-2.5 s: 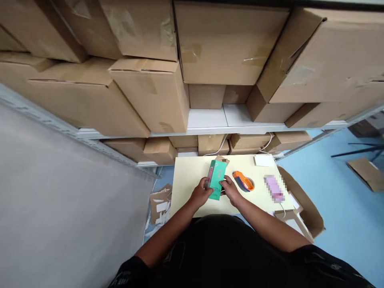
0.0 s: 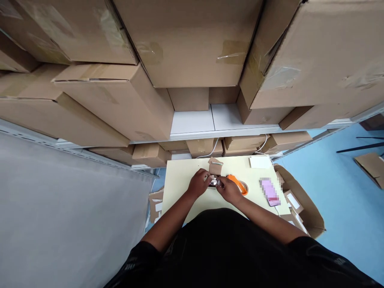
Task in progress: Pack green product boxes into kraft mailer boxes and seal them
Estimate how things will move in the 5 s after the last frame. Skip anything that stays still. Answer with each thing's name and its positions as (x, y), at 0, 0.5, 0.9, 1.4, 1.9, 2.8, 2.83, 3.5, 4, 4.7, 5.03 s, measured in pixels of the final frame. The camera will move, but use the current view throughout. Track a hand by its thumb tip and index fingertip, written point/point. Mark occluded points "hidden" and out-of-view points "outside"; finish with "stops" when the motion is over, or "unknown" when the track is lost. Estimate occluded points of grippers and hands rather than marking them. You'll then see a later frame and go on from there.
pink bottle with silver lid: (214, 181) (215, 181) (215, 182) (212, 179) (212, 178) (217, 172) stops
left hand: (210, 177)/(211, 177) (213, 188)/(213, 180) (214, 189)/(212, 180) (212, 185)/(211, 175) (211, 178)/(206, 164) (215, 178)/(211, 167) (214, 178)/(211, 166) (217, 178)/(211, 167) (215, 176)/(210, 167) (216, 178)/(211, 167) (218, 179)/(211, 167)
right hand: (218, 186)/(215, 182) (217, 188)/(218, 178) (216, 193)/(217, 176) (215, 187)/(215, 174) (217, 189)/(220, 169) (225, 170)/(217, 166) (225, 170)/(217, 166) (220, 172)/(216, 166) (221, 172)/(217, 168) (222, 172)/(219, 166) (221, 172)/(219, 165)

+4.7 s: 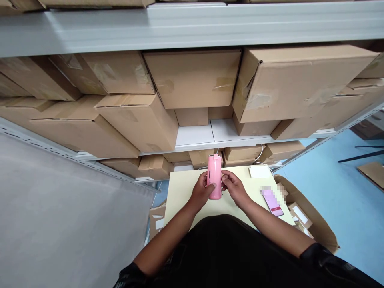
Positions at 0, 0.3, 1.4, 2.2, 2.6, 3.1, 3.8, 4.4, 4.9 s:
pink bottle with silver lid: (214, 178) (215, 177) (213, 177) (214, 176) (212, 177) (214, 177) (215, 180) (230, 168) (231, 177)
left hand: (216, 183)/(212, 174) (218, 184)/(212, 174) (216, 184)/(210, 171) (211, 178)/(211, 172) (213, 178)/(211, 171) (214, 177)/(213, 172) (211, 178)/(209, 170) (211, 185)/(213, 181) (214, 192)/(214, 179)
right hand: (222, 177)/(219, 173) (221, 177)/(219, 172) (220, 176)/(217, 171) (222, 175)/(219, 170) (220, 177)/(217, 172) (218, 176)/(217, 173) (219, 174)/(218, 170) (229, 170)/(231, 163) (229, 178)/(232, 174)

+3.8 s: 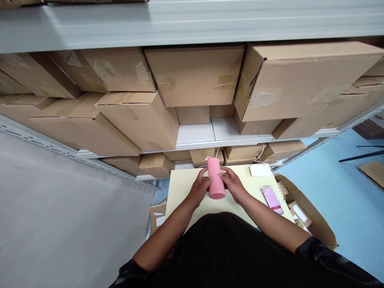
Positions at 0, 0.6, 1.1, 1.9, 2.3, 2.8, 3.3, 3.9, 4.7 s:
pink bottle with silver lid: (215, 178) (231, 167) (232, 176) (224, 182) (222, 188) stops
left hand: (212, 177)/(209, 168) (212, 184)/(214, 180) (214, 190)/(215, 178) (214, 177)/(214, 177) (215, 178)/(215, 180) (215, 179)/(216, 181) stops
right hand: (219, 173)/(219, 169) (230, 169)/(232, 162) (230, 177)/(233, 172) (222, 189)/(225, 178) (221, 194)/(222, 184) (222, 194)/(221, 185) (222, 191)/(222, 175) (225, 194)/(216, 188) (222, 196)/(217, 191)

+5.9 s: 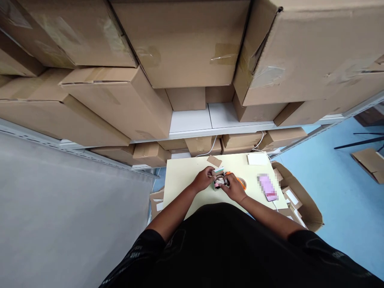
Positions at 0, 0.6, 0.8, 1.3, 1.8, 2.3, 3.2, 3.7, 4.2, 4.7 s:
green product box with white top: (218, 181) (217, 183) (217, 183) (218, 183) (219, 184) (219, 184) (180, 163) stops
left hand: (215, 177)/(215, 171) (213, 191)/(215, 177) (213, 190)/(214, 178) (215, 191)/(216, 178) (218, 193)/(214, 175) (215, 198)/(211, 183) (178, 172)/(176, 163) (178, 181)/(175, 174) (183, 199)/(179, 192) (202, 223)/(196, 218)
right hand: (221, 184)/(224, 181) (221, 189)/(223, 179) (220, 190)/(221, 178) (222, 188)/(223, 180) (223, 187)/(227, 181) (225, 195)/(220, 183) (186, 175)/(186, 162) (194, 179)/(195, 169) (210, 193)/(209, 185) (219, 203)/(214, 196)

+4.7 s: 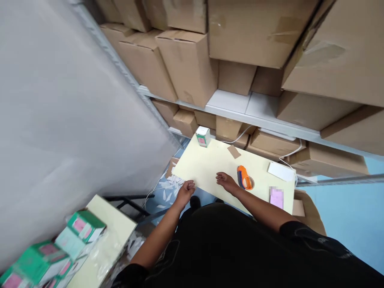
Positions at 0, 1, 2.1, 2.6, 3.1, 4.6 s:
left hand: (196, 186)/(193, 182) (122, 278)/(122, 270) outside outside outside outside
right hand: (216, 182)/(215, 175) (148, 237)/(148, 227) outside/(79, 287) outside outside (101, 220)/(112, 210)

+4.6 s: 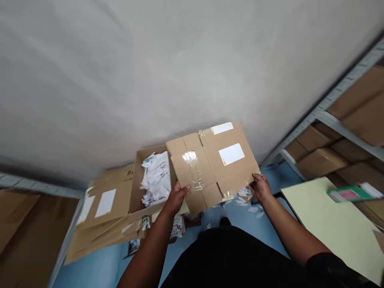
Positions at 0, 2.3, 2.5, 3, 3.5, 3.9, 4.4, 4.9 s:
kraft mailer box with white labels: (213, 164) outside outside outside outside outside outside outside
left hand: (189, 185)/(190, 176) (345, 220)/(349, 223) outside outside outside outside outside (343, 215)/(349, 213)
right hand: (253, 173)/(255, 173) outside outside outside outside outside outside outside

